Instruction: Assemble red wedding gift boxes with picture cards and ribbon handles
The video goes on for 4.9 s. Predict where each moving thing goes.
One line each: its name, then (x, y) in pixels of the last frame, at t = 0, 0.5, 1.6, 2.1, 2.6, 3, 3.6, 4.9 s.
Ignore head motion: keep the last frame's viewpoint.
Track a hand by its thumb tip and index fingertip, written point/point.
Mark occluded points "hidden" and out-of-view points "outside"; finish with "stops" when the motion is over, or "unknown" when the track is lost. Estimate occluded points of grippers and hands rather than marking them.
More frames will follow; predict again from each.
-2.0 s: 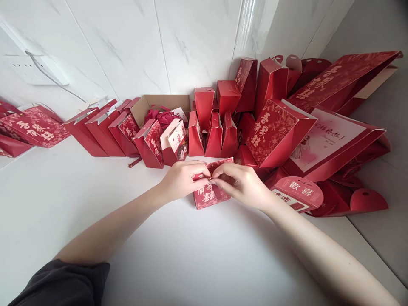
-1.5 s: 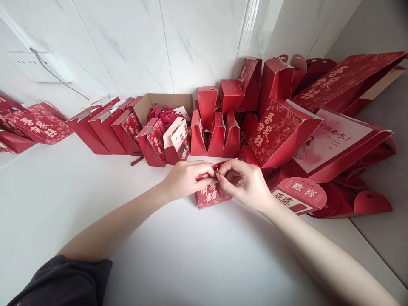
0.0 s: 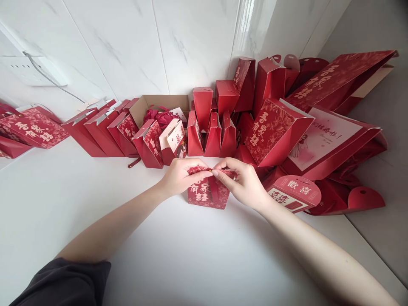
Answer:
red floral gift box with gold characters: (208, 188) (206, 179) (210, 204) (205, 210) (207, 207) (208, 209) (209, 210) (210, 193)
red ribbon handle: (214, 187) (209, 174) (217, 179) (209, 178) (207, 169) (209, 175) (209, 174) (213, 164)
left hand: (211, 172)/(209, 173) (206, 164)/(203, 166) (209, 194)/(210, 192) (196, 189)/(197, 187) (199, 181)/(198, 180) (204, 192)/(208, 187) (205, 191)/(208, 186) (211, 177)/(208, 175)
right hand: (216, 169)/(216, 172) (206, 182)/(217, 188) (222, 171)/(218, 172) (219, 182)/(215, 179) (217, 182)/(212, 184) (213, 178)/(213, 186) (213, 180)/(214, 186) (219, 171)/(218, 178)

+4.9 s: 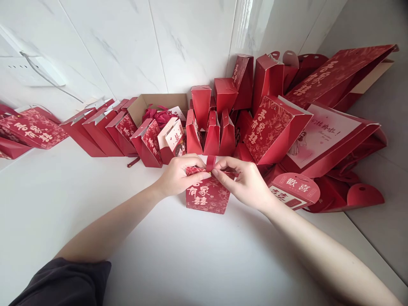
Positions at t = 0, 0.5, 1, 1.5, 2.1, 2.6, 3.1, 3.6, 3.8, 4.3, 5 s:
red floral gift box with gold characters: (208, 191) (204, 196) (209, 192) (207, 195) (205, 189) (209, 190) (209, 190) (211, 191) (211, 191) (210, 192) (203, 181)
red ribbon handle: (210, 162) (215, 169) (213, 172) (210, 170) (201, 164) (210, 160) (212, 160) (213, 160) (213, 160) (214, 164) (207, 158)
left hand: (209, 175)/(206, 174) (207, 178)/(206, 164) (210, 174)/(202, 150) (207, 177)/(206, 177) (203, 173)/(206, 174) (208, 174)/(207, 179) (207, 173)/(209, 177) (209, 174)/(210, 177) (210, 175)/(210, 176) (210, 177)/(212, 178) (201, 167)/(201, 172)
right hand: (216, 169)/(216, 176) (215, 179)/(214, 179) (219, 176)/(215, 175) (216, 175)/(214, 175) (213, 178)/(210, 174) (214, 169)/(216, 170) (213, 169)/(216, 172) (214, 168)/(218, 170) (214, 167)/(218, 167) (215, 164)/(216, 173) (210, 175)/(209, 171)

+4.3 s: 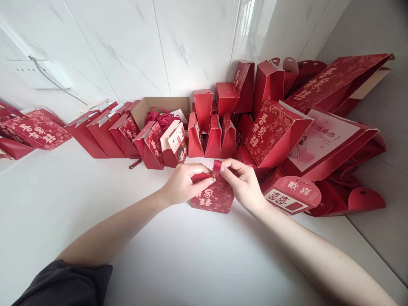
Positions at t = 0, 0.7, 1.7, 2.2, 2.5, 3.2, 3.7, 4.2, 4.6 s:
red floral gift box with gold characters: (212, 194) (205, 183) (210, 187) stops
red ribbon handle: (217, 166) (209, 160) (213, 162) stops
left hand: (212, 179)/(214, 180) (203, 169)/(204, 174) (210, 172)/(212, 173) (211, 173)/(210, 174) (212, 173)/(211, 174) (209, 173)/(211, 174) (210, 173)/(209, 176) (215, 176)/(211, 174) (210, 173)/(207, 177)
right hand: (218, 166)/(218, 175) (212, 177)/(212, 173) (218, 174)/(219, 172) (222, 167)/(212, 160) (217, 171)/(217, 170) (216, 175)/(216, 172) (219, 174)/(216, 170) (219, 172)/(217, 168) (219, 171)/(217, 166)

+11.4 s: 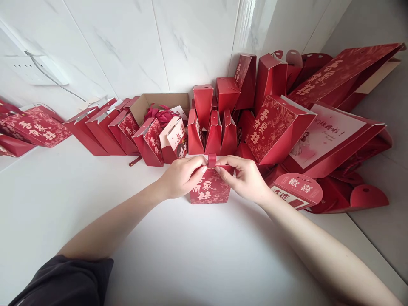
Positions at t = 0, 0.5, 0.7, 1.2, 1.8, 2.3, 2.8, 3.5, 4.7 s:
red floral gift box with gold characters: (210, 185) (209, 183) (209, 172) (201, 179) (201, 180) (201, 180) (201, 181) (209, 182) (209, 185)
red ribbon handle: (212, 161) (211, 157) (210, 140) (201, 149) (200, 150) (200, 151) (200, 151) (212, 156) (210, 160)
left hand: (204, 168)/(207, 172) (205, 165)/(206, 164) (204, 158)/(203, 155) (204, 159)/(200, 163) (201, 159)/(191, 170) (201, 159)/(189, 170) (202, 159)/(188, 171) (204, 167)/(204, 161) (207, 170)/(204, 170)
right hand: (218, 168)/(214, 169) (215, 168)/(215, 160) (220, 158)/(217, 157) (212, 170)/(211, 153) (214, 174)/(204, 161) (213, 175)/(205, 161) (214, 175)/(206, 164) (215, 166)/(214, 167) (213, 171)/(213, 173)

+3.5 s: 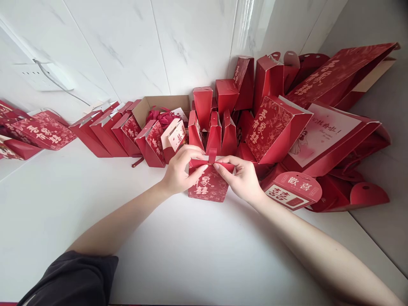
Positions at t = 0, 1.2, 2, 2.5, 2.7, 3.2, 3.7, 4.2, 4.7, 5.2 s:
red floral gift box with gold characters: (209, 181) (210, 184) (209, 185) (210, 189) (210, 188) (208, 177) (208, 169) (207, 168) (206, 173) (204, 178)
red ribbon handle: (212, 156) (210, 160) (209, 161) (210, 164) (211, 165) (207, 149) (208, 139) (205, 138) (205, 146) (201, 154)
left hand: (204, 167)/(204, 161) (207, 169)/(204, 170) (208, 171)/(207, 171) (215, 176)/(213, 176) (217, 177)/(213, 179) (203, 160)/(202, 156) (197, 163)/(200, 158) (195, 161)/(198, 159) (198, 165)/(195, 154) (202, 163)/(202, 167)
right hand: (215, 165)/(215, 167) (213, 170)/(213, 172) (214, 170)/(215, 171) (213, 171)/(210, 171) (214, 170)/(212, 169) (218, 159)/(214, 157) (217, 161)/(211, 158) (219, 158)/(210, 157) (219, 166)/(223, 147) (215, 174)/(206, 163)

